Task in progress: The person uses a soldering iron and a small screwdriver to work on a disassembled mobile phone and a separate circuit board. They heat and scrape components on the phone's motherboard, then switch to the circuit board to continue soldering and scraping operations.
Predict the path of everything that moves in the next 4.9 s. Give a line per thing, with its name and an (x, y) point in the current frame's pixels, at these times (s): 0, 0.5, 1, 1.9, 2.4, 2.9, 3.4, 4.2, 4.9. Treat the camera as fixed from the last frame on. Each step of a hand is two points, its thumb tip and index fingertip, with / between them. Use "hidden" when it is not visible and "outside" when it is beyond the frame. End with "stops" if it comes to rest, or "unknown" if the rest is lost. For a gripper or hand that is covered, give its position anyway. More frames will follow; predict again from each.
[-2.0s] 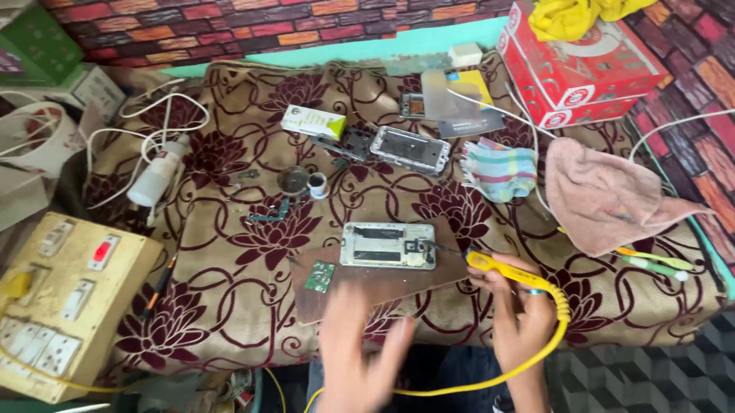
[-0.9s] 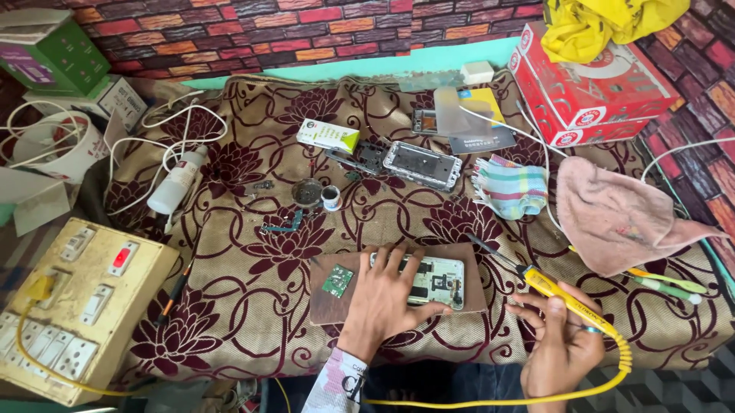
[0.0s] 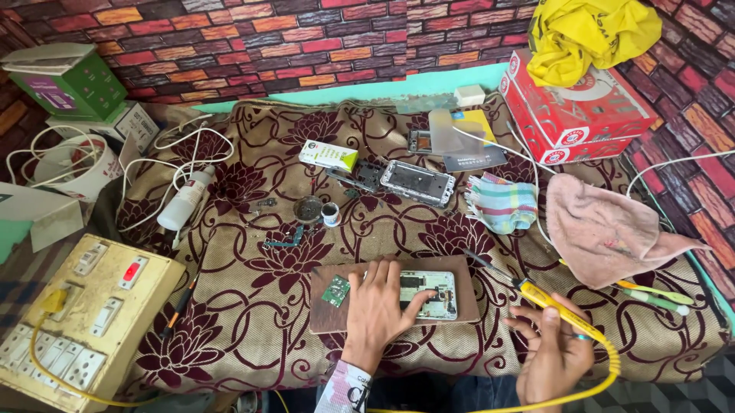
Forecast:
yellow soldering iron: (537, 296) (524, 296) (512, 306) (519, 304) (520, 303) (519, 304) (515, 302) (466, 307) (466, 307)
small green circuit board: (336, 290) (336, 290) (328, 293) (396, 290) (405, 292) (407, 291) (396, 292) stops
left hand: (431, 290)/(394, 276) (413, 276)/(382, 265) (368, 272)/(371, 273) (384, 293)/(380, 274) (381, 313)/(388, 285) (393, 302)/(400, 273) (392, 329)/(396, 321) (387, 320)/(382, 304) (389, 318)/(383, 305)
right hand: (551, 311)/(552, 295) (542, 307)/(538, 292) (531, 309)/(523, 298) (542, 309)/(530, 297) (543, 308)/(530, 296) (542, 309)/(529, 297) (540, 310)/(527, 298) (488, 312)/(485, 301) (487, 313)/(484, 303)

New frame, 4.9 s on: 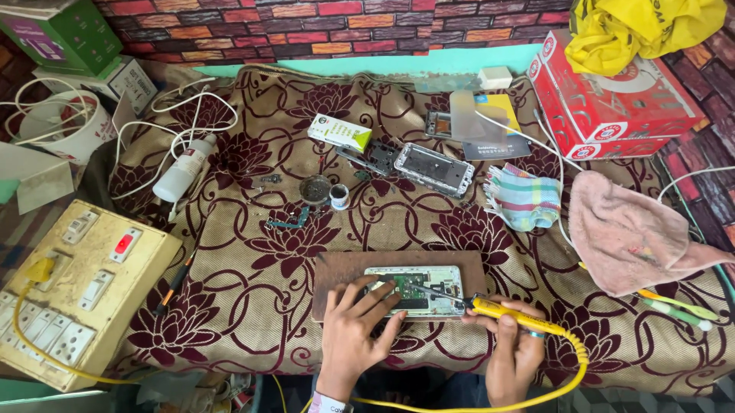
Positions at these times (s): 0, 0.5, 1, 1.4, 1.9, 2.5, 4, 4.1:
yellow soldering iron: (485, 306) (479, 310) (460, 310) (466, 306) (466, 312) (451, 312) (462, 315) (461, 314)
left hand: (403, 313)/(397, 299) (402, 313)/(396, 298) (402, 313)/(396, 297) (403, 313)/(396, 297) (404, 313)/(397, 297) (404, 314)/(396, 297) (169, 316)/(154, 301) (170, 316)/(157, 303)
right hand: (508, 315)/(505, 304) (498, 321)/(498, 307) (469, 323)/(474, 308) (475, 325)/(484, 308) (478, 327)/(485, 312) (457, 324)/(463, 310) (472, 329)/(475, 311) (473, 330)/(476, 312)

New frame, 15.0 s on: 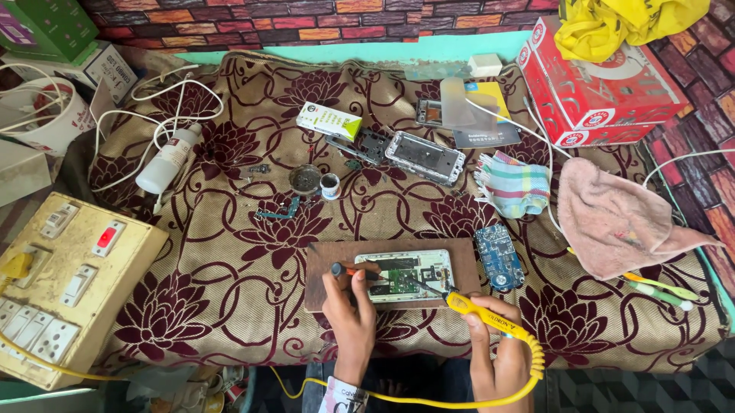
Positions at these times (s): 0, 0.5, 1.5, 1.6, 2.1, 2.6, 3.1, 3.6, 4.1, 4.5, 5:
yellow soldering iron: (461, 304) (514, 303) (525, 290) (525, 290) (526, 291) (533, 293) (670, 339) (680, 334) (584, 329) (504, 325) (487, 283)
small green circuit board: (403, 280) (403, 280) (403, 280) (403, 280) (338, 284) (376, 205) (365, 206) stops
blue circuit board: (500, 257) (500, 257) (500, 257) (500, 257) (500, 257) (500, 257) (510, 260) (501, 224) (386, 279) (343, 314) (375, 297)
small black and orange screwdriver: (353, 272) (348, 274) (275, 259) (269, 262) (279, 293) (338, 264) (396, 234) (455, 204) (385, 240) (354, 282) (376, 274)
left hand: (358, 273)/(355, 273) (346, 269)/(349, 269) (276, 258)/(281, 256) (276, 256)/(282, 255) (342, 293)/(330, 270) (389, 219)/(381, 194) (498, 264)/(486, 220) (487, 221)/(467, 210) (404, 255)/(393, 247) (361, 304)/(353, 290) (388, 288)/(386, 267)
right hand: (473, 316)/(476, 301) (526, 319)/(533, 302) (541, 305)/(543, 287) (539, 305)/(541, 287) (541, 305)/(545, 288) (553, 311)/(556, 294) (709, 367)/(652, 348) (697, 379)/(683, 344) (602, 342)/(613, 338) (515, 330)/(517, 320) (495, 299)/(499, 281)

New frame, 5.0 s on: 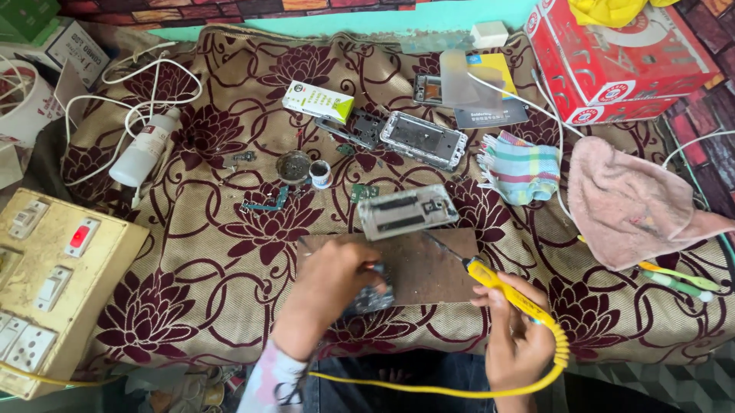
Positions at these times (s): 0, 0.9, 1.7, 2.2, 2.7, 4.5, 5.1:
yellow soldering iron: (489, 278) (573, 296) (579, 293) (582, 298) (598, 298) (618, 302) (631, 316)
blue circuit board: (367, 295) (384, 257) (241, 327) (376, 287) (429, 280) (429, 280) (435, 282)
small black and orange screwdriver: (370, 268) (353, 268) (203, 367) (329, 283) (366, 291) hidden hidden
left hand: (382, 284)/(381, 261) (367, 273)/(377, 252) (250, 345)/(217, 334) (357, 286)/(352, 272) (353, 297)/(373, 270) (367, 353)/(361, 340) (433, 320)/(428, 288)
right hand: (497, 296)/(502, 276) (595, 320)/(601, 305) (608, 295)/(562, 293) (618, 307)/(569, 303) (633, 328)/(637, 318) (655, 315)/(603, 301) (673, 353)/(679, 332)

